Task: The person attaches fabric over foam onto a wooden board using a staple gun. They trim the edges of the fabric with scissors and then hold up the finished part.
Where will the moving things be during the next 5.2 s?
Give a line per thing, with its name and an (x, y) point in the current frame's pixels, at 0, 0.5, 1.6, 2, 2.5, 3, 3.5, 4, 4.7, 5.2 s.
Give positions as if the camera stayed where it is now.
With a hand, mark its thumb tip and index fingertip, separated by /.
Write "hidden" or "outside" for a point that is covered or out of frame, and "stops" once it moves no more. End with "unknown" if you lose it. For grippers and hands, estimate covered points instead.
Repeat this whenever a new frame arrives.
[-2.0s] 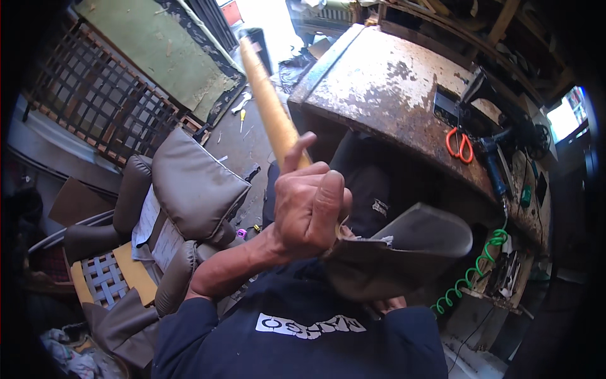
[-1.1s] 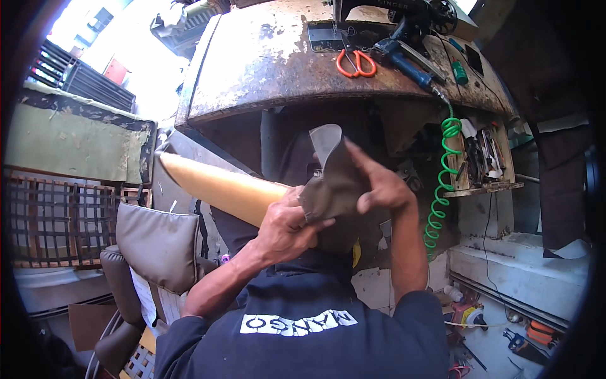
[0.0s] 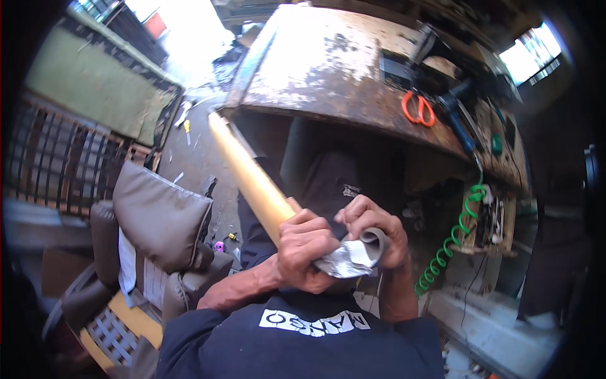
wooden board with yellow foam: (265, 199) (200, 227) (202, 200) (199, 199) (199, 206) (215, 193) (202, 193) (220, 187) (229, 185) (230, 176)
grey-brown leatherette cover: (348, 261) (318, 313) (240, 230) (232, 227) (227, 240) (250, 235) (233, 223) (264, 213) (273, 210) (270, 214)
left hand: (338, 265)/(334, 253) (294, 343)/(299, 282) (229, 215)/(233, 205) (224, 216)/(221, 215) (222, 230)/(218, 230) (231, 209)/(231, 207) (236, 240)/(215, 225) (283, 235)/(253, 211) (291, 242)/(277, 221) (268, 189)/(273, 199)
right hand: (354, 259)/(355, 240) (331, 311)/(326, 290) (231, 208)/(233, 198) (222, 204)/(227, 198) (215, 226)/(208, 197) (220, 198)/(236, 197) (233, 190)/(241, 194) (247, 203)/(266, 207) (257, 196)/(265, 197) (262, 173)/(273, 171)

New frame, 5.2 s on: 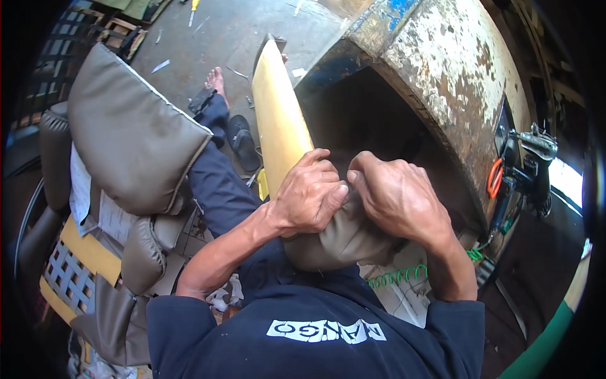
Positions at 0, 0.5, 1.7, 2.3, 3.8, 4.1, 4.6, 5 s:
wooden board with yellow foam: (284, 137) (275, 135) (269, 151) (273, 141) (242, 150) (237, 151) stops
grey-brown leatherette cover: (343, 237) (340, 237) (308, 245) (319, 240) (263, 259) (261, 263) (255, 267) (249, 263)
blue pneumatic staple gun with green coiled hose: (507, 197) (507, 197) (507, 197) (507, 197) (273, 219) (274, 231) (271, 235) (271, 237)
left hand: (348, 198)/(338, 199) (341, 199)/(328, 205) (290, 215)/(294, 190) (322, 252)/(307, 238) (227, 252)/(227, 257) (226, 254)/(225, 260) (222, 249)/(225, 256) (229, 228)/(203, 188)
right hand: (354, 178)/(365, 176) (351, 134)/(362, 162) (303, 164)/(295, 185) (299, 165)/(293, 181) (288, 236)/(281, 225) (288, 245)/(281, 237) (283, 249)/(278, 241) (283, 253)/(275, 244)

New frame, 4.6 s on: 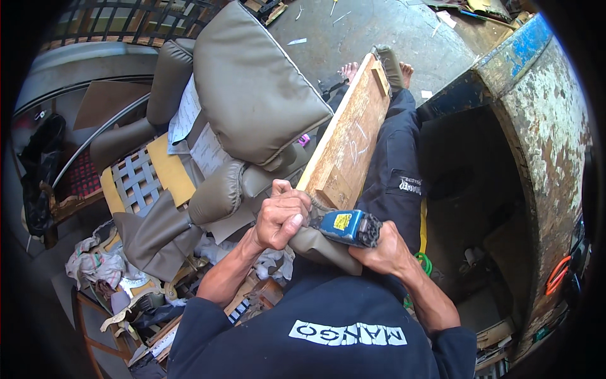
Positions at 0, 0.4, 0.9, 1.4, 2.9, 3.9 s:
wooden board with yellow foam: (348, 140) (350, 140) (350, 137) (348, 138) (333, 130) (279, 6)
grey-brown leatherette cover: (320, 246) (315, 242) (313, 235) (312, 238) (319, 236) hidden
blue pneumatic staple gun with green coiled hose: (348, 227) (348, 230) (349, 213) (343, 218) (563, 236) (563, 236)
left hand: (300, 216)/(299, 225) (315, 203)/(307, 160) (308, 201)/(307, 161) (313, 202)/(312, 163) (318, 120)/(319, 108) (300, 18)/outside
right hand: (352, 244)/(352, 236) (350, 248)/(348, 237) (350, 230)/(352, 223) (349, 230)/(352, 227) (362, 253)/(373, 228) outside

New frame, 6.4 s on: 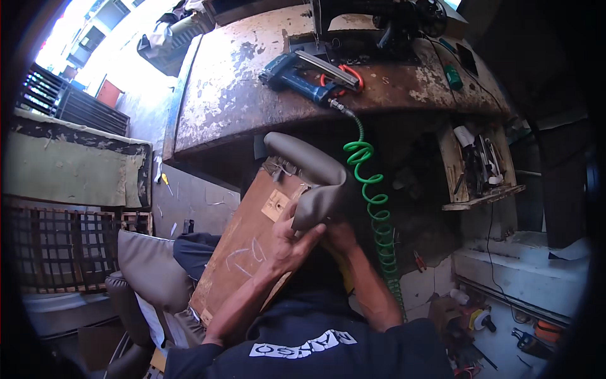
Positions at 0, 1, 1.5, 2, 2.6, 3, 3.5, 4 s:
wooden board with yellow foam: (248, 248) (237, 239) (234, 241) (239, 234) (239, 231) (241, 233) (236, 238) (232, 233)
grey-brown leatherette cover: (319, 189) (317, 185) (312, 184) (317, 180) (299, 184) (297, 182) (298, 187) (303, 178)
left hand: (323, 226)/(322, 208) (310, 231)/(320, 218) (304, 223)/(308, 208) (304, 212)/(315, 193) (297, 209)/(290, 194) (298, 202)/(295, 195) (305, 217)/(298, 206) (293, 208)/(291, 221)
right hand: (318, 220)/(314, 202) (313, 224)/(312, 214) (312, 219)/(318, 200) (345, 185)/(337, 168) (327, 196)/(327, 169) (308, 201)/(323, 166) (314, 197)/(318, 170) (318, 192)/(320, 166)

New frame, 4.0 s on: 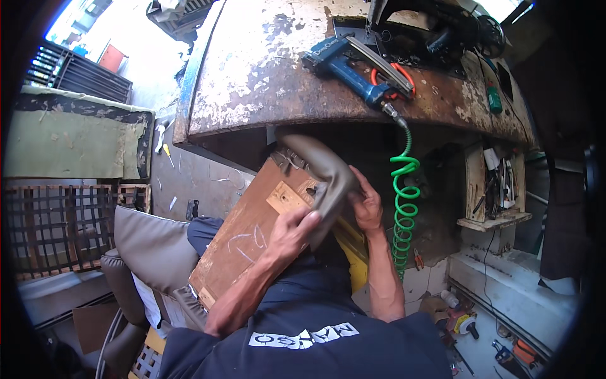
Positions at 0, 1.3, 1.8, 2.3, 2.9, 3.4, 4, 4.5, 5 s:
grey-brown leatherette cover: (331, 178) (331, 179) (325, 172) (321, 178) (315, 157) (314, 172) (316, 175) (316, 170) (312, 177)
left hand: (321, 212)/(315, 224) (323, 196)/(327, 207) (335, 199)/(329, 184) (316, 218)/(325, 202) (347, 209)/(338, 170) (309, 201)/(311, 187) (311, 220)/(317, 194) (317, 215)/(318, 191) (288, 202)/(283, 197)
right hand: (344, 194)/(348, 166) (355, 192)/(356, 169) (344, 194)/(347, 168) (343, 197)/(344, 172) (346, 187)/(345, 163) (354, 192)/(350, 187) (325, 197)/(336, 170) (324, 192)/(338, 165) (334, 191)/(334, 167)

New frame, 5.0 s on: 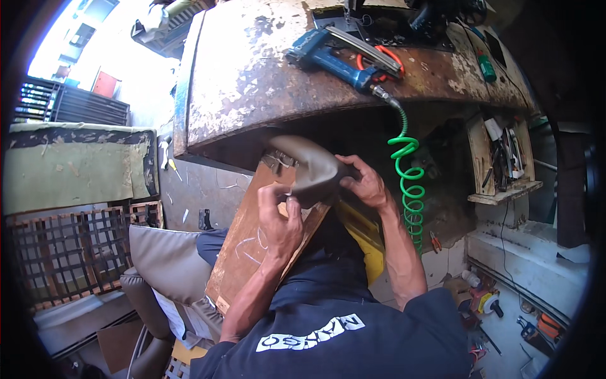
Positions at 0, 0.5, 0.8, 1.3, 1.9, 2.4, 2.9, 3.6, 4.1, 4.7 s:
wooden board with yellow foam: (254, 237) (257, 239) (250, 243) (252, 246) (254, 247) (254, 246) (251, 245) (254, 246) (255, 246) (250, 250)
grey-brown leatherette cover: (316, 171) (318, 173) (315, 172) (319, 165) (322, 165) (317, 159) (314, 157) (315, 158) (320, 161) (307, 161)
blue pneumatic staple gun with green coiled hose: (336, 59) (336, 59) (336, 59) (328, 50) (361, 210) (351, 202) (346, 199) (347, 206) (355, 212) (359, 190)
left hand: (295, 197)/(290, 193) (323, 201)/(309, 193) (321, 203)/(304, 195) (324, 195)/(306, 189) (330, 198)/(312, 194) (319, 201)/(311, 193) (307, 205)/(307, 199) (311, 205)/(305, 200) (310, 208)/(305, 202) (296, 205)/(292, 194)
right hand: (340, 182)/(338, 158) (336, 185)/(336, 161) (343, 147)/(344, 127) (329, 66)/(340, 48) (375, 224)/(356, 201) (357, 212)/(349, 194) (349, 207)/(346, 188) (354, 214)/(350, 197) (366, 222)/(362, 204) (373, 205)/(369, 193)

